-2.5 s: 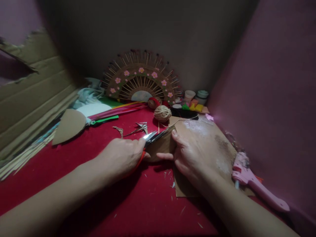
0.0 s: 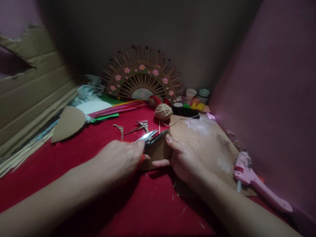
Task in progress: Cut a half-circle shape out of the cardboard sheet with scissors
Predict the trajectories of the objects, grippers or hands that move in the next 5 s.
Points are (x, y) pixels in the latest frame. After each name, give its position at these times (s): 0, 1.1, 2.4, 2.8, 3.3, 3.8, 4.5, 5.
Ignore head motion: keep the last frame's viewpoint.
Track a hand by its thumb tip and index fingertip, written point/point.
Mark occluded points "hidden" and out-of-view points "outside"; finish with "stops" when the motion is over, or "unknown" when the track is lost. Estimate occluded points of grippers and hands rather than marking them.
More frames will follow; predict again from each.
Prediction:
red-handled scissors: (147, 145) (145, 143) (147, 145) (147, 145) (133, 143) (137, 144) (143, 147) (144, 148)
right hand: (165, 135)/(156, 137) (166, 136)/(157, 137) (165, 136)/(154, 138) (165, 136)/(153, 139) (169, 132)/(163, 132) (171, 131)/(166, 131) (172, 131)/(167, 130) (168, 133)/(163, 134)

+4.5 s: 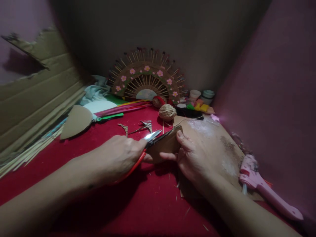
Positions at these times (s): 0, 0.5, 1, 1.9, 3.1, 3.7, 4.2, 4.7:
red-handled scissors: (147, 146) (148, 147) (148, 148) (147, 144) (148, 149) (141, 145) (140, 148) (145, 149)
cardboard half-circle: (164, 145) (162, 148) (162, 149) (160, 152) (160, 152) (161, 144) (165, 141) (164, 143)
left hand: (146, 156)/(143, 150) (152, 157)/(147, 153) (152, 160)/(148, 159) (149, 155)/(145, 153) (151, 158)/(147, 153) (145, 155)/(139, 152) (141, 156)/(143, 153) (146, 158)/(143, 155)
right hand: (176, 131)/(171, 130) (173, 133)/(167, 134) (171, 135)/(163, 134) (169, 137)/(161, 135) (169, 137)/(162, 138) (176, 130)/(172, 129) (183, 128)/(183, 126) (174, 133)/(173, 130)

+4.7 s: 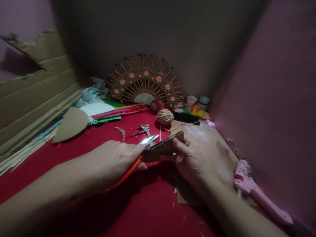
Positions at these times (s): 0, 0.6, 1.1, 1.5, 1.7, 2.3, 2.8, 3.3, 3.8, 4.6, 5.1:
red-handled scissors: (143, 154) (144, 154) (143, 156) (141, 157) (141, 157) (140, 156) (136, 143) (143, 147) (139, 144) (132, 139) (123, 126)
cardboard half-circle: (162, 148) (162, 149) (161, 151) (160, 152) (160, 152) (160, 152) (158, 153) (155, 161) (156, 160) (159, 156) (173, 137)
left hand: (144, 163)/(141, 159) (148, 165)/(153, 154) (148, 170)/(151, 164) (146, 170)/(147, 169) (146, 170)/(142, 172) (147, 169)/(139, 171) (152, 154)/(153, 144) (150, 163)/(158, 151) unknown
right hand: (173, 139)/(171, 135) (172, 140)/(169, 136) (170, 141)/(167, 137) (170, 143)/(167, 138) (170, 141)/(167, 138) (170, 142)/(167, 139) (171, 138)/(165, 137) (167, 146)/(165, 144) (170, 144)/(168, 143) (157, 156)/(143, 176) (175, 138)/(176, 131)

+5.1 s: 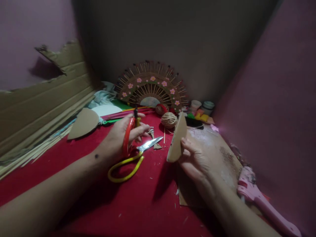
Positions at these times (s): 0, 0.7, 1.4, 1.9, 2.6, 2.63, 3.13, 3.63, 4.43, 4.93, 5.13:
red-handled scissors: (132, 126) (147, 142) (151, 144) (151, 144) (152, 144) (152, 144) (152, 144) (154, 144) stops
cardboard half-circle: (177, 139) (193, 137) (199, 134) (198, 135) (197, 135) (197, 135) (195, 136) (191, 137) (187, 139) stops
left hand: (153, 128)/(150, 122) (154, 145)/(160, 135) (148, 145)/(159, 134) (147, 144)/(159, 133) (147, 149)/(152, 145) (147, 149)/(151, 145) (143, 148)/(147, 150) (145, 150)/(151, 147) (144, 149)/(148, 149) (144, 152)/(148, 151) (145, 152)/(150, 151)
right hand: (179, 140)/(180, 134) (177, 145)/(180, 135) (184, 141)/(191, 131) (183, 141)/(188, 130) (182, 141)/(187, 129) (182, 141)/(187, 129) (181, 142)/(187, 132) (177, 143)/(181, 131) (172, 146)/(176, 134) stops

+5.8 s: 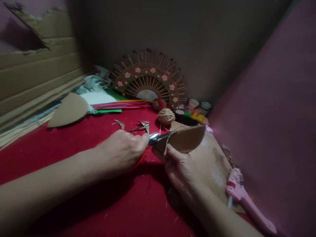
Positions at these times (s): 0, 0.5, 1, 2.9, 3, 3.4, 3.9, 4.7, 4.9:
cardboard half-circle: (182, 140) (177, 141) (175, 138) (172, 141) (172, 142) (172, 142) (172, 143) (171, 143) (175, 141)
left hand: (137, 146)/(140, 148) (137, 146)/(140, 149) (137, 145)/(140, 146) (133, 150)/(147, 130) unknown
right hand: (166, 145)/(171, 135) (162, 147)/(164, 135) (170, 142)/(170, 132) (181, 135)/(181, 126) (180, 135)/(179, 127) (179, 136)/(179, 128) (179, 136)/(179, 128) (180, 135)/(180, 128) (184, 133)/(184, 127)

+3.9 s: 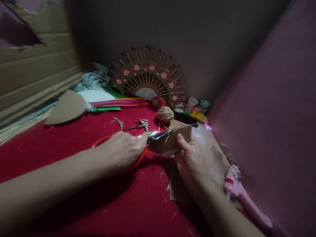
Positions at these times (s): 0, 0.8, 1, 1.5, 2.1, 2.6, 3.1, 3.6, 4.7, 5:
red-handled scissors: (148, 142) (148, 142) (146, 141) (149, 143) (150, 142) (151, 141) (154, 139) (139, 130) (154, 142) (156, 142)
left hand: (136, 147)/(144, 138) (135, 146)/(145, 132) (132, 146)/(144, 129) (136, 148)/(148, 131) (138, 147)/(147, 135) (138, 144)/(148, 132) (143, 140)/(153, 130) (152, 136)/(153, 118) (155, 148)/(149, 144) (156, 149)/(150, 144)
right hand: (178, 133)/(178, 125) (178, 132)/(179, 125) (183, 131)/(183, 124) (173, 135)/(172, 129) (172, 136)/(173, 129) (171, 137)/(172, 131) (174, 136)/(175, 130) (188, 129)/(187, 127) (185, 129)/(183, 129) (182, 131)/(180, 131)

